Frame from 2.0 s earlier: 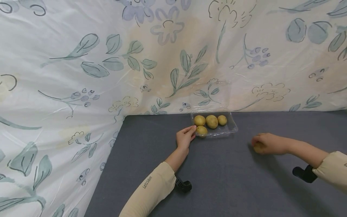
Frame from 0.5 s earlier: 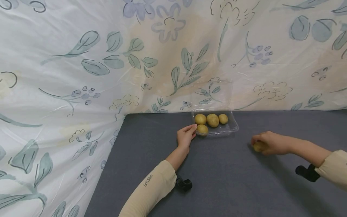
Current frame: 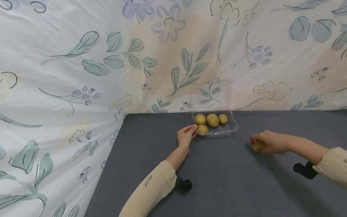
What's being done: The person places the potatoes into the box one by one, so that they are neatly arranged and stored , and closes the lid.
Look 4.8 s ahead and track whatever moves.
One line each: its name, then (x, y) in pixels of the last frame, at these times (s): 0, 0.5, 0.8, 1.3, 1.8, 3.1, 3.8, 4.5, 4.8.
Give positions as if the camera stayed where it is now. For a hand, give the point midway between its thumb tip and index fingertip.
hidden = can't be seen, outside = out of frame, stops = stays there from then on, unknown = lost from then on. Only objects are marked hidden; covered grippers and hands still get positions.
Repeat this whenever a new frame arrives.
small yellow potato: (259, 146) (243, 143) (235, 139) (225, 129) (214, 124) (212, 128) stops
right hand: (257, 151) (243, 146) (234, 143) (223, 132) (212, 126) (213, 128) (211, 128) (220, 129) (226, 137)

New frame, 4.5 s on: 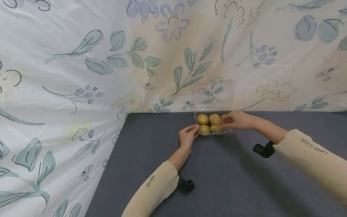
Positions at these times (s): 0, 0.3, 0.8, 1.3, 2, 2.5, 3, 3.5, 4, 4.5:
small yellow potato: (284, 148) (284, 148) (284, 148) (284, 148) (286, 146) (285, 145) (285, 145) (288, 144) (279, 139) (259, 129)
right hand: (223, 129) (229, 137) (245, 140) (268, 137) (280, 144) (282, 147) (283, 146) (284, 147) (273, 140) (255, 131)

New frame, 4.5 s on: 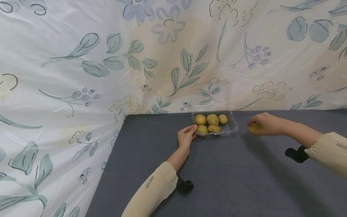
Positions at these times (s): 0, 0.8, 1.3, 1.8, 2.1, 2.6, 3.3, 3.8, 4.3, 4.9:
small yellow potato: (255, 128) (231, 123) (225, 126) stops
left hand: (198, 125) (197, 126) (197, 125) (197, 125) (198, 125) (189, 117) (191, 94) (193, 102) (196, 120) (198, 125)
right hand: (251, 130) (229, 124) (223, 126) unknown

